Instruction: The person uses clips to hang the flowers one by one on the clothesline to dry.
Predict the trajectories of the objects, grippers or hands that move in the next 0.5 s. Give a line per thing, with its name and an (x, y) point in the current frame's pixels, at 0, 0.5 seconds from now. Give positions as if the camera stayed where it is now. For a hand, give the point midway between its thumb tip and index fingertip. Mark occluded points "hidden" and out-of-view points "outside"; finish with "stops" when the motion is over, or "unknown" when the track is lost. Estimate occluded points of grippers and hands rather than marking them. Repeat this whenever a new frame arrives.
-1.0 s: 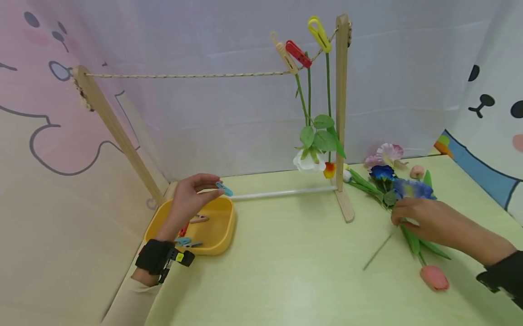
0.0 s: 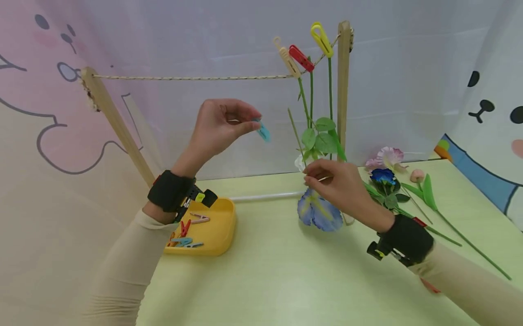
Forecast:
blue iris flower: (313, 192) (295, 169)
light blue clip: (262, 130) (273, 77)
left hand: (258, 122) (268, 63)
right hand: (304, 179) (292, 156)

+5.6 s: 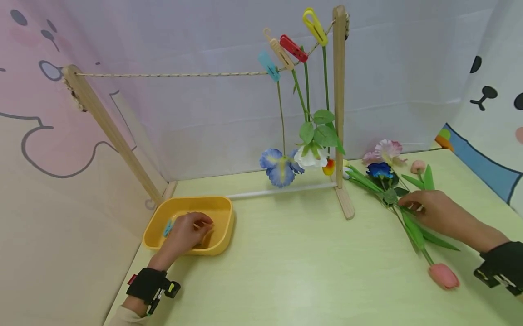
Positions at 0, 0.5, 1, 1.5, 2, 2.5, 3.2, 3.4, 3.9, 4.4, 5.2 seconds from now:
small yellow tulip: hidden hidden hidden (373, 195) (380, 189) (389, 169) (395, 163) (386, 165) (327, 178) (278, 161) (266, 138)
pinkish-brown clip: (197, 218) (197, 218) (197, 218) (199, 217) (204, 219) (200, 210) (206, 193) (206, 185) (214, 156) (232, 115) (238, 59)
pink tulip with broad leaves: (419, 239) (417, 241) (412, 254) stops
left hand: (211, 226) (201, 223) (195, 223) (194, 220) (199, 223) (199, 213) (205, 195) (204, 187) (210, 154) (229, 109) (237, 51)
right hand: (404, 209) (399, 214) (393, 219) (387, 217) (388, 196) (400, 171) (411, 140) (399, 145) (326, 154) (270, 135) (257, 103)

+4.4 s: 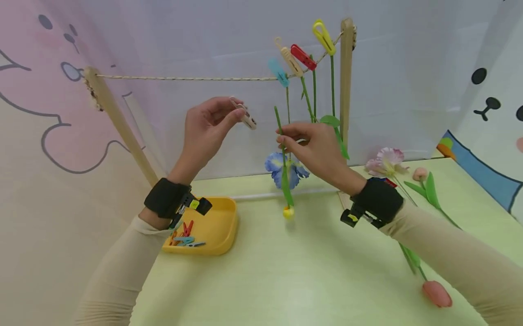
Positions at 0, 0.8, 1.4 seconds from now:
small yellow tulip: (284, 163) (274, 141) (274, 141)
pinkish-brown clip: (246, 117) (254, 66) (260, 68)
left hand: (240, 111) (250, 57) (258, 59)
right hand: (277, 137) (266, 107) (266, 106)

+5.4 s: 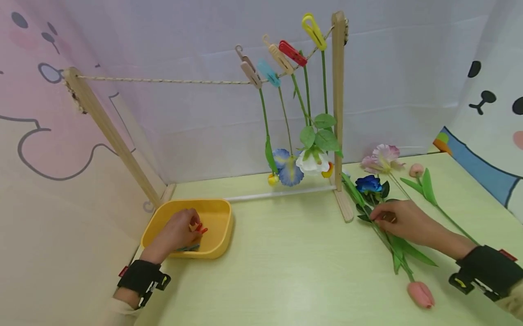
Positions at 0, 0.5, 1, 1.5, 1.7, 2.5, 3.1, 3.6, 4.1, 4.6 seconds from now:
small pale blue tulip: (367, 209) (365, 222) (359, 207) (355, 182) (328, 183) (260, 157) (255, 145) stops
red clip: (199, 228) (200, 227) (201, 215) (208, 193) (214, 184) (221, 117) (226, 69) (238, 74) stops
left hand: (199, 230) (204, 231) (205, 219) (211, 196) (215, 182) (215, 110) (215, 58) (230, 60) (233, 65) (225, 65)
right hand: (372, 222) (366, 235) (357, 215) (355, 178) (327, 176) (256, 147) (249, 128) (251, 125) (251, 127) (264, 138)

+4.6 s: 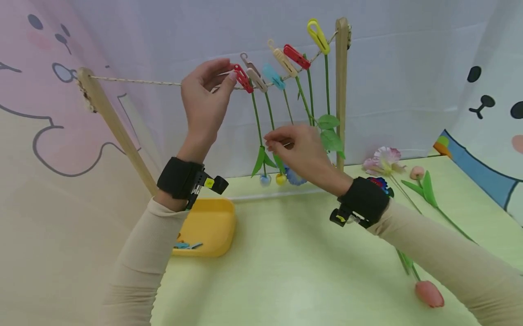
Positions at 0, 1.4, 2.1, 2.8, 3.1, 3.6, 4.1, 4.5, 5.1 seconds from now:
pink tulip with broad leaves: (409, 263) (409, 263) (421, 244) (414, 223) (413, 220) (396, 213) (358, 199) (310, 196) (266, 178)
gray-blue clip: hidden hidden hidden (200, 232) (203, 234) (208, 217) (215, 203) (220, 181) (220, 143)
left hand: (231, 68) (200, 211) (204, 240) (210, 237) (208, 236) (211, 220) (218, 201) (219, 178) (215, 137)
right hand: (268, 139) (391, 215) (395, 210) (395, 195) (395, 193) (384, 188) (353, 187) (306, 190) (263, 169)

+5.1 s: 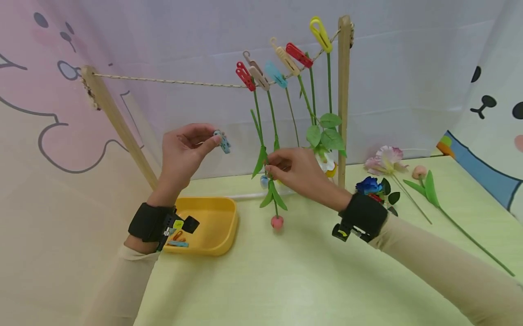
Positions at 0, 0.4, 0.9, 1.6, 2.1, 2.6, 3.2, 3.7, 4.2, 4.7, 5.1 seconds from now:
pink tulip with broad leaves: (269, 175) (254, 156) (249, 148) (247, 149) (251, 145) stops
gray-blue clip: (222, 141) (217, 95) (227, 76) (231, 82) stops
dark blue rose: (380, 195) (380, 195) (380, 195) (380, 195) (380, 195) (380, 195) (380, 195) (380, 195) (393, 196) (391, 197) (388, 197)
left hand: (218, 135) (209, 87) (220, 67) (227, 72) (222, 72) (208, 105) (199, 168) (196, 203) (188, 217) (183, 230) (188, 230)
right hand: (265, 167) (249, 149) (245, 139) (243, 140) (253, 142) (286, 161) (356, 181) (383, 217) (396, 227) (388, 228) (383, 226)

